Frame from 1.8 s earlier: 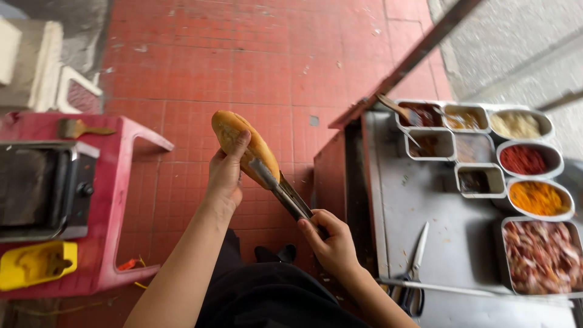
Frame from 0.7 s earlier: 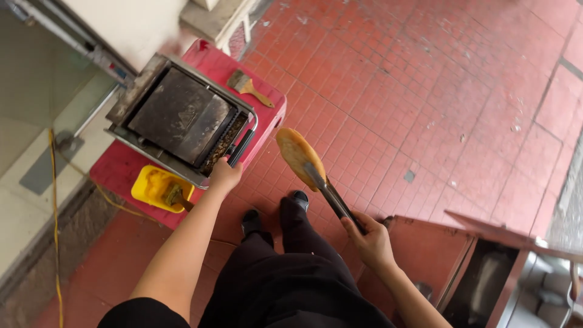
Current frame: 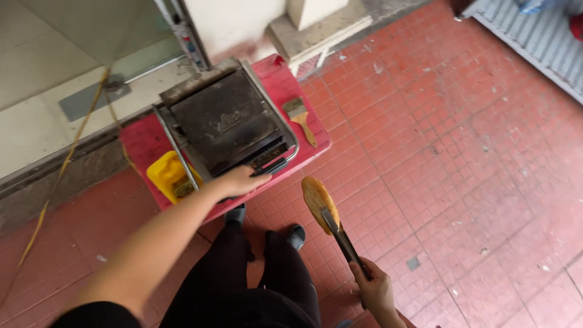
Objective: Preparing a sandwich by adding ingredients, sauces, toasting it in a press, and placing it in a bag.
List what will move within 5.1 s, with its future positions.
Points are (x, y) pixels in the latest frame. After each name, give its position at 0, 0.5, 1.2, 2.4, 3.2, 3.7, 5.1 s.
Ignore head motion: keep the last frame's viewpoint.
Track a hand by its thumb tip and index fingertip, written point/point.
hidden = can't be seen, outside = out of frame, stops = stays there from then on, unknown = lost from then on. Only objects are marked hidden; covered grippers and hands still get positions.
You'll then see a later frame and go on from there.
baguette sandwich: (320, 204) (246, 129) hidden hidden hidden hidden hidden
metal tongs: (345, 244) (255, 140) (264, 143) outside outside outside hidden
sandwich press lid: (223, 121) (225, 75) (232, 96) hidden hidden hidden hidden
left hand: (265, 175)/(255, 178) (238, 98)/(232, 113) (249, 159)/(257, 148) outside outside outside outside
right hand: (352, 262)/(353, 258) (266, 164)/(266, 164) (274, 164)/(276, 168) outside outside outside outside

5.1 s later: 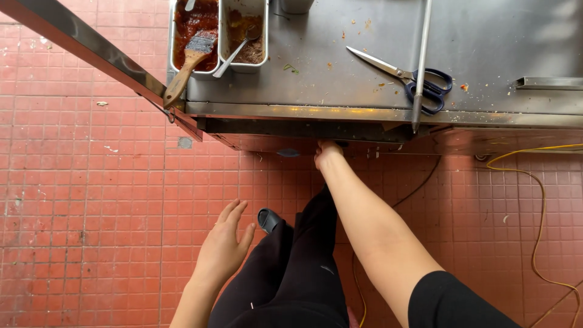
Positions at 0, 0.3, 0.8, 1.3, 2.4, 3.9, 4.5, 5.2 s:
metal drawer: (305, 132) (309, 133) (309, 126) (309, 138) (331, 239) stops
clear plastic bag: hidden hidden hidden hidden (242, 158) (276, 177) (308, 221) (281, 207)
left hand: (253, 224)/(242, 201) (253, 224)/(244, 200) (273, 207)/(270, 192) (257, 198)/(256, 190) (237, 162)/(238, 159) (260, 228)/(248, 207) (304, 271)/(293, 269) (250, 252)/(245, 204)
right hand: (321, 142)/(320, 140) (325, 142)/(324, 138) (330, 122)/(331, 120) (328, 143)/(329, 140) (318, 173)/(315, 177) (318, 222)/(338, 182) (336, 241)/(327, 198) (329, 216)/(320, 216)

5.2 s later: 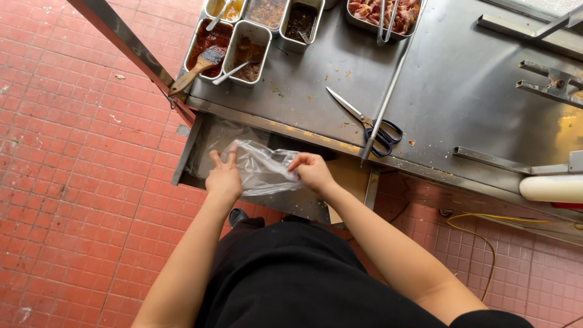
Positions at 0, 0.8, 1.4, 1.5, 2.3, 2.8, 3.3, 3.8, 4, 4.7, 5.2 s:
clear plastic bag: (262, 169) (276, 158) (305, 81) (319, 123) (319, 123) (319, 123) (319, 123) (319, 123) (319, 123) hidden hidden
brown paper bag: (348, 182) (348, 182) (352, 183) (354, 179) (340, 176) (333, 204) (377, 243) outside outside outside outside
left hand: (230, 182)/(235, 144) (257, 158)/(250, 125) (297, 110)/(280, 77) (301, 114)/(287, 85) (321, 135)/(314, 103) (334, 176)/(334, 165) (387, 213)/(383, 206) outside outside outside outside
right hand: (299, 170)/(292, 167) (341, 171)/(339, 172) (338, 195)/(361, 182) (345, 192)/(358, 186) (358, 182)/(358, 180) (364, 187)/(370, 191) (430, 272)/(424, 266) outside outside outside outside

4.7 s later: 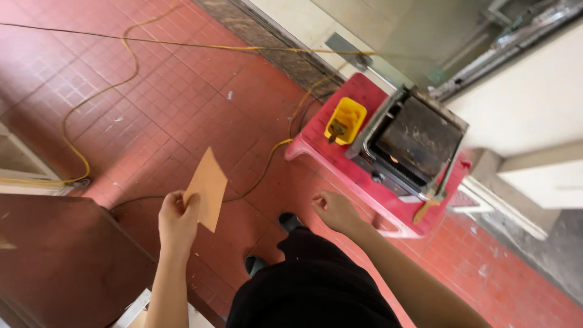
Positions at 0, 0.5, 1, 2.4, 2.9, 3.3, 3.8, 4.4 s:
sandwich press lid: (419, 139) (419, 139) (419, 139) (419, 139) (418, 115) (424, 109) (483, 73) (491, 78)
brown paper bag: (207, 190) (249, 139) (238, 138) (349, 127) (385, 157) (403, 148) (502, 53) (508, 52)
butter brush with dark wooden handle: (336, 132) (336, 132) (339, 116) (435, 122) (503, 157) (508, 188) (469, 156) (441, 96)
left hand: (193, 195)/(187, 197) (238, 145)/(231, 147) (225, 151)/(220, 155) (336, 110)/(334, 112) (395, 151)/(394, 149) (404, 145)/(400, 144) (526, 37)/(527, 38) (527, 32)/(517, 35)
right hand: (312, 205)/(313, 200) (320, 165)/(327, 151) (326, 131)/(334, 124) (474, 137)/(457, 134) (533, 186)/(518, 177) (533, 214)/(519, 205) (489, 170)/(485, 168) (443, 102)/(443, 99)

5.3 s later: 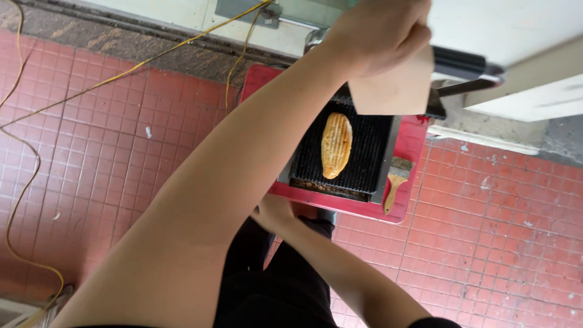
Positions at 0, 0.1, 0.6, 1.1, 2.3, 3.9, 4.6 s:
metal tongs: hidden hidden hidden hidden outside outside (242, 214)
sandwich press lid: (414, 84) (408, 88) (337, 113) (322, 121) stops
brown paper bag: (392, 80) (386, 88) (322, 203) (319, 216) outside outside (174, 250)
butter brush with dark wooden handle: (268, 185) (261, 192) (229, 225) stops
left hand: (420, 25)/(399, 37) (416, 38)/(400, 45) (329, 184)/(324, 179) (292, 211)/(286, 209) outside outside (137, 241)/(143, 230)
right hand: (251, 206)/(252, 198) (262, 226)/(262, 215) (430, 235)/(426, 230) (417, 187)/(414, 177) outside outside (244, 215)/(243, 207)

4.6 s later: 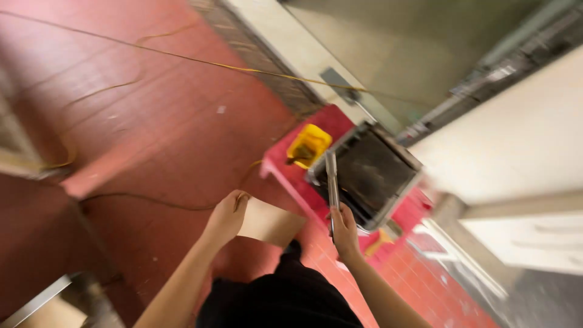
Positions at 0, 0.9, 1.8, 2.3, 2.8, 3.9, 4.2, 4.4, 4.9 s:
baguette sandwich: hidden (378, 251) (391, 253) hidden hidden hidden hidden hidden hidden
metal tongs: (333, 193) outside (409, 305) outside outside outside outside outside outside
sandwich press lid: (375, 173) (378, 218) (401, 216) (386, 234) (385, 260) (363, 305) stops
brown paper bag: (269, 221) (351, 303) (365, 231) (356, 307) outside outside outside outside outside
left hand: (244, 191)/(248, 190) (375, 279)/(369, 278) (377, 195)/(369, 201) (373, 277)/(370, 279) outside outside outside outside outside
right hand: (335, 204)/(333, 202) outside outside outside outside outside outside outside outside

